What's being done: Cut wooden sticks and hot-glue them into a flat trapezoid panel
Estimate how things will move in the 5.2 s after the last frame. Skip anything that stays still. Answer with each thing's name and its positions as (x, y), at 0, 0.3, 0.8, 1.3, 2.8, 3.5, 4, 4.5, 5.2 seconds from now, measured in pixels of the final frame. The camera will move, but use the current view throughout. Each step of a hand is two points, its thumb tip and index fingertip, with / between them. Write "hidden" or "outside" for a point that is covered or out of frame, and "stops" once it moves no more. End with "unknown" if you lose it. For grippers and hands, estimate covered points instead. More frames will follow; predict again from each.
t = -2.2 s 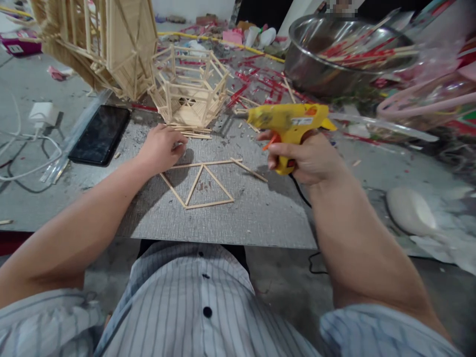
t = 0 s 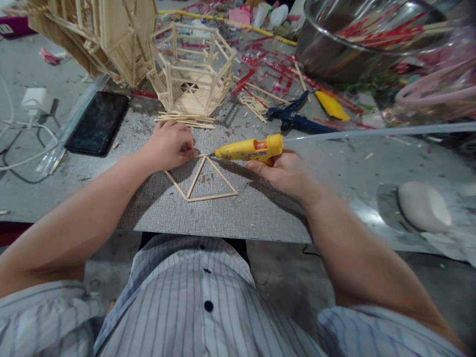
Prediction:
yellow hot glue gun: (253, 150) (253, 149) (254, 148) (252, 150) (255, 150) (251, 153) (365, 115) (341, 159) (345, 162)
left hand: (193, 154)/(187, 154) (195, 153)/(187, 154) (195, 153)/(187, 154) (195, 154)/(187, 154) (195, 152)/(189, 153) (196, 153)/(187, 153) (194, 153)/(188, 155) (193, 147)/(189, 149) (218, 148)/(223, 148)
right hand: (240, 163)/(246, 167) (239, 163)/(242, 163) (240, 163)/(244, 162) (238, 164)/(240, 164) (238, 162)/(236, 160) (238, 167)/(236, 164) (338, 126)/(345, 131) (331, 159)/(347, 166) (259, 163)/(250, 152)

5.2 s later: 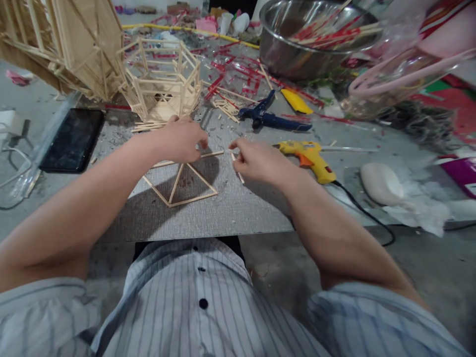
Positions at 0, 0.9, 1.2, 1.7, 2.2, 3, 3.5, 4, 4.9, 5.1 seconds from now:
yellow hot glue gun: (307, 156) (307, 156) (307, 156) (307, 156) (307, 156) (307, 156) (306, 151) (311, 144) (264, 178) (256, 181)
short wooden stick: (237, 169) (222, 172) (222, 171) (222, 174) (222, 175) (233, 183) (232, 179) stops
left hand: (196, 154)/(201, 153) (206, 165)/(205, 156) (206, 179)/(207, 160) stops
right hand: (237, 163)/(227, 154) (222, 170)/(221, 164) (224, 166)/(220, 154) (223, 170)/(221, 159) (222, 180)/(219, 165) (232, 187)/(236, 179) (303, 161)/(313, 156) (320, 154)/(314, 151) (253, 194)/(267, 193) (253, 189)/(266, 198)

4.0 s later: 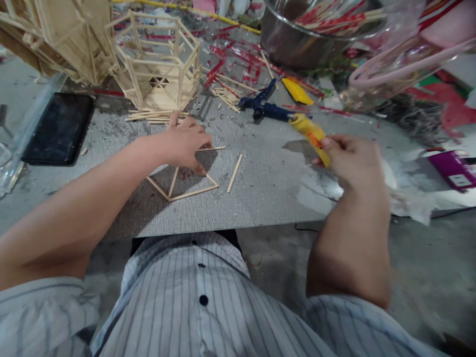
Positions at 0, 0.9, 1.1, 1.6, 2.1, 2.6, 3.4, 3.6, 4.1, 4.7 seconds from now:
yellow hot glue gun: (312, 135) (273, 168) (268, 171) (267, 169) (268, 170) (269, 172) (314, 140) (311, 144) stops
right hand: (320, 146)/(312, 143) (255, 186)/(267, 185) (257, 180)/(267, 190) (257, 176)/(270, 193) (254, 177)/(272, 195) (256, 182)/(273, 196) (297, 145)/(322, 156) (290, 149)/(294, 151) (230, 176)/(230, 180) (226, 172)/(226, 177)

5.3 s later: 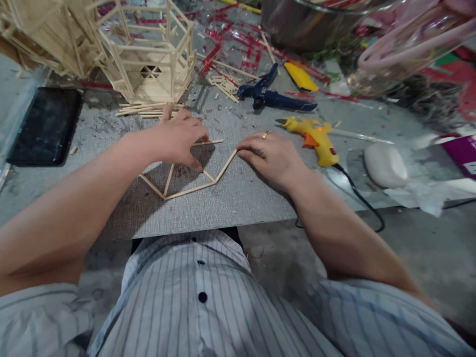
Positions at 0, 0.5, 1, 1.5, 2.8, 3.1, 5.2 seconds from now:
yellow hot glue gun: (314, 135) (314, 135) (314, 135) (314, 135) hidden (304, 111) (275, 130)
left hand: (203, 167)/(202, 145) (205, 167)/(204, 145) (209, 146)/(204, 146) (208, 141)/(203, 146) (200, 141)/(200, 146) stops
right hand: (238, 152)/(233, 154) (230, 155)/(222, 155) (229, 156)/(216, 152) (228, 158)/(215, 155) unknown

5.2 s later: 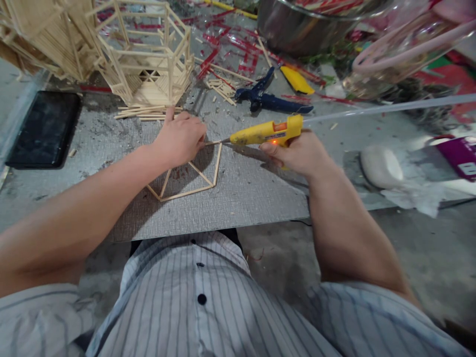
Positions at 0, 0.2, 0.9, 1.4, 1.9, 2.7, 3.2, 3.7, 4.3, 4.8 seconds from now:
left hand: (199, 141)/(197, 147) (202, 142)/(200, 146) (203, 141)/(205, 143) (204, 140)/(203, 147) (203, 141)/(204, 146) (193, 115)/(194, 125) (139, 119)/(145, 119) (145, 131)/(156, 130) (155, 121)/(157, 111) (146, 116)/(154, 112)
right hand: (252, 147)/(265, 152) (255, 144)/(267, 151) (269, 132)/(289, 145) (219, 164)/(211, 159) (218, 166)/(211, 158) (230, 154)/(221, 155) (273, 127)/(277, 127) (269, 141)/(281, 138) (278, 136)/(285, 137) (275, 134)/(284, 137)

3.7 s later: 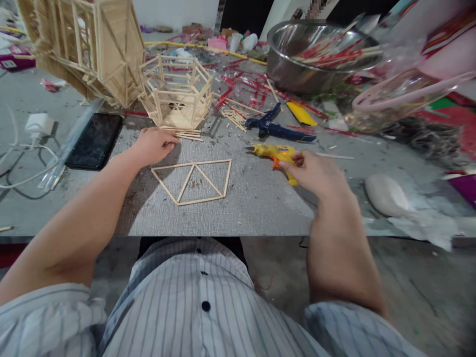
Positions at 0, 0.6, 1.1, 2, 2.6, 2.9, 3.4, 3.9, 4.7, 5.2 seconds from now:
yellow hot glue gun: (279, 157) (282, 153) (282, 152) (297, 135) (313, 113) (265, 103) (219, 108) (223, 117) (163, 143) (164, 149)
short wooden stick: hidden hidden hidden (174, 133) (178, 143) (166, 152) (166, 151) (163, 152) (160, 154) (159, 152)
left hand: (171, 145)/(179, 145) (180, 138)/(181, 130) (173, 134)/(179, 131) (171, 136)/(173, 138) (172, 149)/(170, 154) (165, 154)/(164, 157) (166, 153)/(167, 158) (165, 154)/(166, 156) (159, 152)/(160, 156) (160, 153)/(161, 157)
right hand: (278, 162)/(290, 161) (287, 159)/(293, 160) (284, 156)/(293, 160) (298, 146)/(297, 150) (302, 132)/(309, 133) (255, 130)/(254, 113) (221, 131)/(219, 117) (222, 134)/(224, 125) (168, 152)/(188, 154) (168, 154)/(190, 163)

